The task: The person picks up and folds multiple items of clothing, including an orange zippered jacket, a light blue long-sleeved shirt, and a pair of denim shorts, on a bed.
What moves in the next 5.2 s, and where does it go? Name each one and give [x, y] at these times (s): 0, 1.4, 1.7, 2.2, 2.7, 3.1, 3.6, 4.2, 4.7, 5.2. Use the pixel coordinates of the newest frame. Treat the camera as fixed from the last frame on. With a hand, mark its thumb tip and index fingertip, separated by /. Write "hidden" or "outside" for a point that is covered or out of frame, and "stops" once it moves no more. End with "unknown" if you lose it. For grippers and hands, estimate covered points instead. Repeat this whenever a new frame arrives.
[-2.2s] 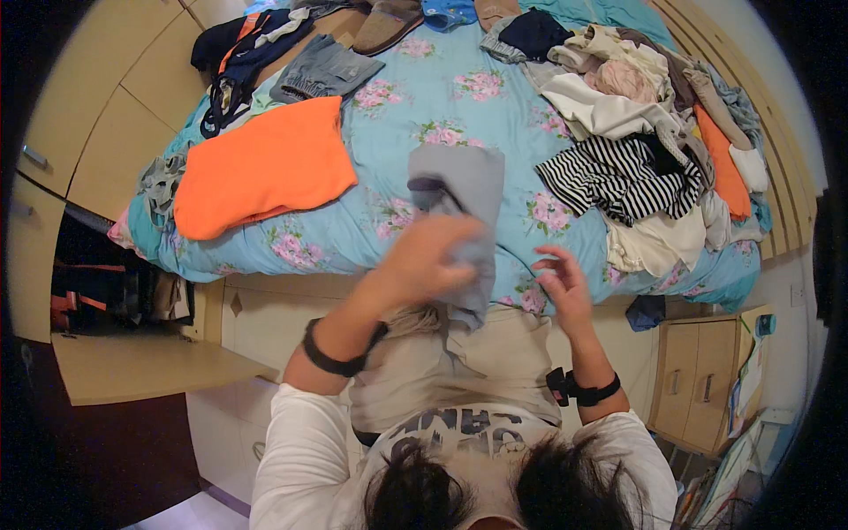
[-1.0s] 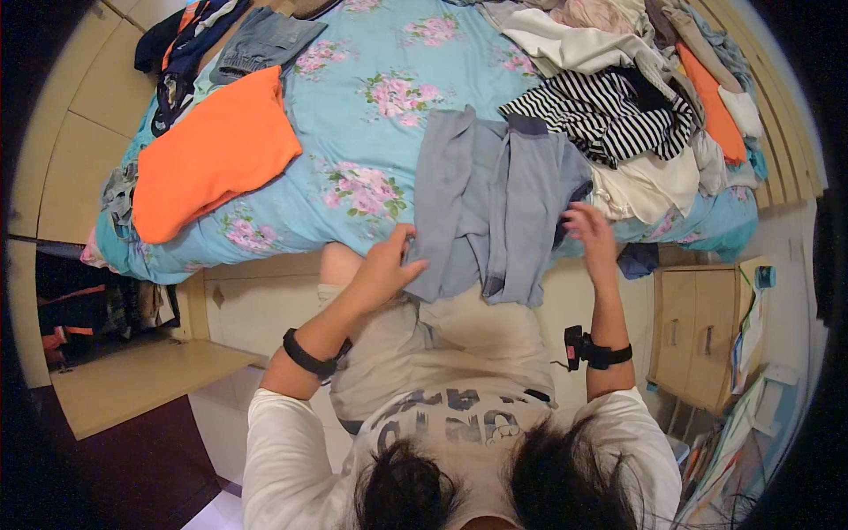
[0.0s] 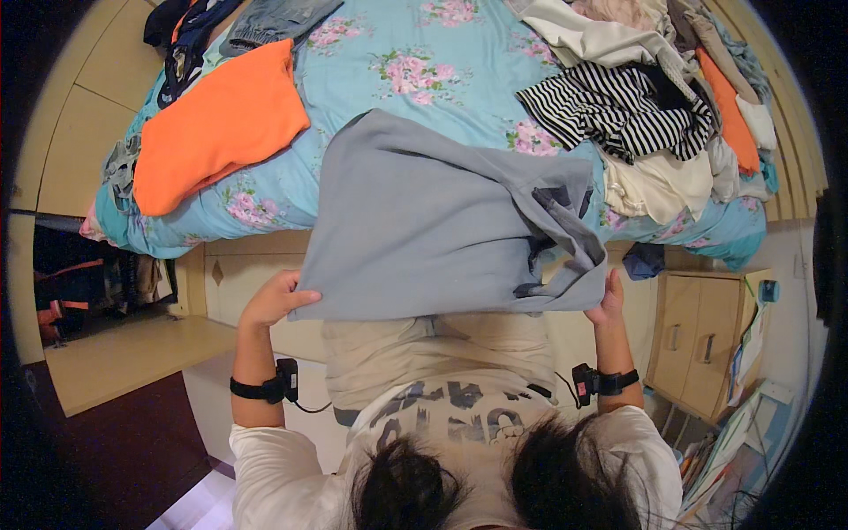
light blue long-sleeved shirt: [450, 228] [476, 244] [493, 232] [480, 203] [428, 249] [418, 254] [405, 267] [402, 245] [399, 249] [422, 278]
left hand: [320, 296]/[325, 284] [449, 205]/[514, 173] [472, 129]/[484, 121] [162, 150]/[182, 123] [314, 239]/[307, 214] [359, 255]/[359, 240] [398, 257]/[403, 228] [398, 323]/[405, 314] [409, 333]/[417, 312] [375, 315]/[370, 295]
right hand: [621, 269]/[588, 245] [511, 359]/[493, 356] [570, 344]/[558, 337] [702, 242]/[691, 253] [548, 202]/[544, 192] [463, 213]/[472, 200] [459, 218]/[486, 231] [496, 181]/[474, 191] [500, 238]/[504, 245] [473, 409]/[472, 393]

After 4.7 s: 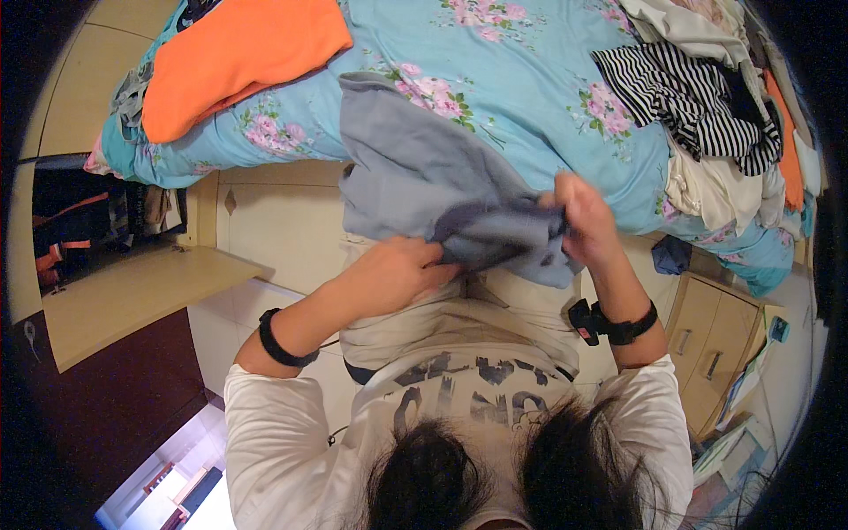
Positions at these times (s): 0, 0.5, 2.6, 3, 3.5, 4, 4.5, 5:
light blue long-sleeved shirt: [444, 196] [466, 234] [471, 125] [482, 151] [481, 154] [480, 164] [488, 160] [494, 155]
left hand: [440, 293]/[453, 271] [405, 268]/[401, 244] [324, 188]/[344, 161] [396, 248]/[387, 217] [451, 274]/[454, 259] [457, 277]/[445, 263] [394, 138]/[404, 146] [375, 136]/[390, 138]
right hand: [564, 205]/[565, 213] [500, 390]/[501, 372] [559, 245]/[553, 234] [612, 255]/[606, 261] [611, 246]/[605, 251] [583, 259]/[596, 254] [589, 248]/[602, 241] [629, 221]/[619, 205]

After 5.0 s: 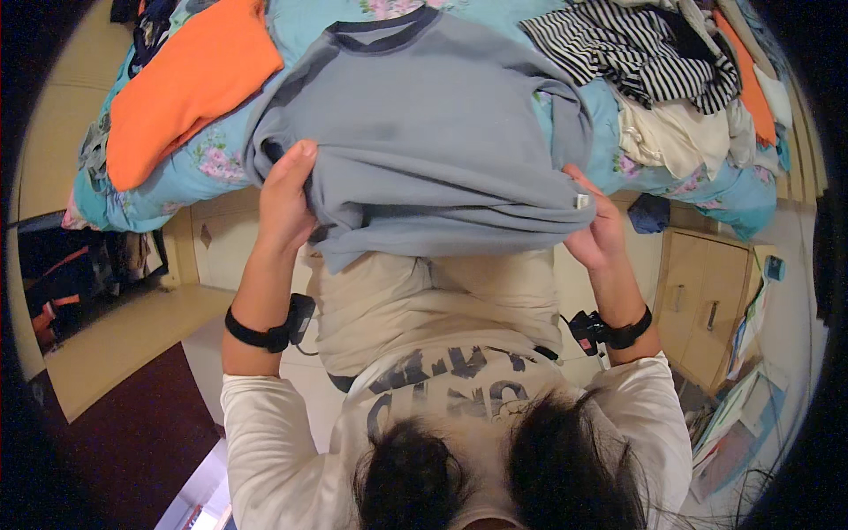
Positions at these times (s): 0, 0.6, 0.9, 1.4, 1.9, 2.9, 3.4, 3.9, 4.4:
light blue long-sleeved shirt: [424, 143] [430, 137] [421, 133] [423, 132] [421, 144] [413, 161] [403, 152] [415, 159] [390, 160]
left hand: [309, 147]/[323, 146] [331, 151]/[328, 143] [462, 236]/[468, 206] [432, 203]/[428, 152] [336, 253]/[325, 227] [262, 167]/[247, 157] [209, 122]/[206, 122] [227, 206]/[224, 206] [145, 175]/[146, 176]
right hand: [583, 182]/[569, 169] [545, 228]/[548, 198] [519, 202]/[536, 180] [519, 209]/[538, 185] [578, 227]/[587, 201] [565, 191]/[571, 181] [711, 122]/[713, 107] [711, 110]/[710, 98] [548, 38]/outside

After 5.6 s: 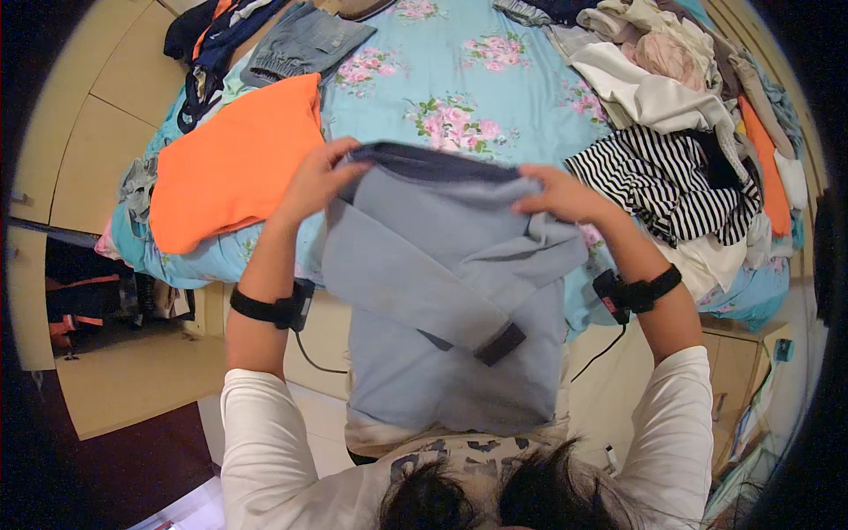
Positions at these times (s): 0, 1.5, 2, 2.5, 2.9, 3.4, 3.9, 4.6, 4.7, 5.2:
light blue long-sleeved shirt: [453, 278] [450, 269] [452, 269] [450, 270] [458, 267] [438, 273] [441, 265] [434, 278] [428, 272] [444, 255]
left hand: [374, 171]/[372, 160] [381, 266]/[385, 247] [416, 305]/[437, 280] [231, 277]/[220, 263] [431, 283]/[426, 261] [212, 244]/[228, 180] [350, 327]/[361, 304] [405, 128]/[400, 119] [387, 98]/[387, 88] [405, 217]/[405, 219]
right hand: [518, 211]/[519, 191] [433, 338]/[407, 305] [536, 264]/[533, 234] [547, 258]/[554, 219] [551, 258]/[555, 242] [423, 247]/[415, 217] [443, 209]/[444, 198] [404, 271]/[401, 249] [400, 263]/[397, 241] [479, 163]/[477, 150]

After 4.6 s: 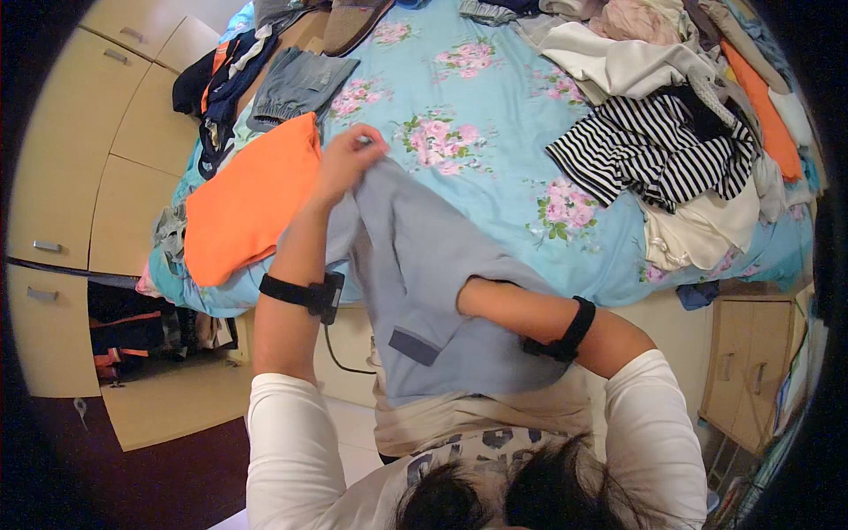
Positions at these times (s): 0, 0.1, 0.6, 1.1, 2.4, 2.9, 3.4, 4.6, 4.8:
light blue long-sleeved shirt: [431, 281] [425, 276] [441, 259] [443, 262] [458, 255] [446, 268] [454, 270] [450, 241] [448, 220]
left hand: [382, 152]/[377, 145] [360, 129]/[360, 121] [396, 230]/[399, 232] [381, 258]/[376, 250] [278, 283]/[297, 285] [309, 233]/[299, 220] [365, 249]/[368, 216] [349, 174]/[341, 162] [341, 134]/[331, 122]
right hand: [401, 278]/[398, 259] [398, 272]/[394, 253] [459, 168]/[457, 158] [490, 168]/[483, 161] [548, 205]/[544, 193] [570, 184]/[556, 183] [539, 183]/[534, 195] [491, 107]/[495, 100] [495, 73]/[499, 69]

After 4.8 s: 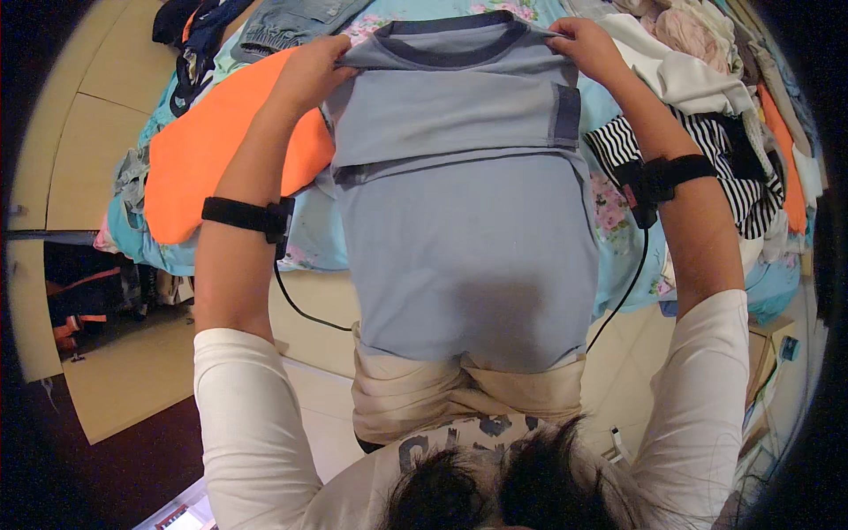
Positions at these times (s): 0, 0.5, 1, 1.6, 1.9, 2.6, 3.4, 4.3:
light blue long-sleeved shirt: [464, 188] [470, 267] [464, 280] [465, 295] [467, 295] [466, 289] [461, 211] [462, 209]
left hand: [352, 68]/[342, 52] [347, 262]/[357, 251] [352, 307]/[357, 298] [364, 362]/[370, 355] [361, 351]/[352, 331] [319, 300]/[285, 244] [322, 212]/[323, 207] [327, 175]/[314, 170]
right hand: [548, 39]/[552, 37] [598, 243]/[587, 232] [598, 290]/[588, 278] [589, 347]/[578, 335] [584, 343]/[585, 324] [610, 278]/[601, 252] [610, 179]/[603, 186] [571, 173]/[582, 172]

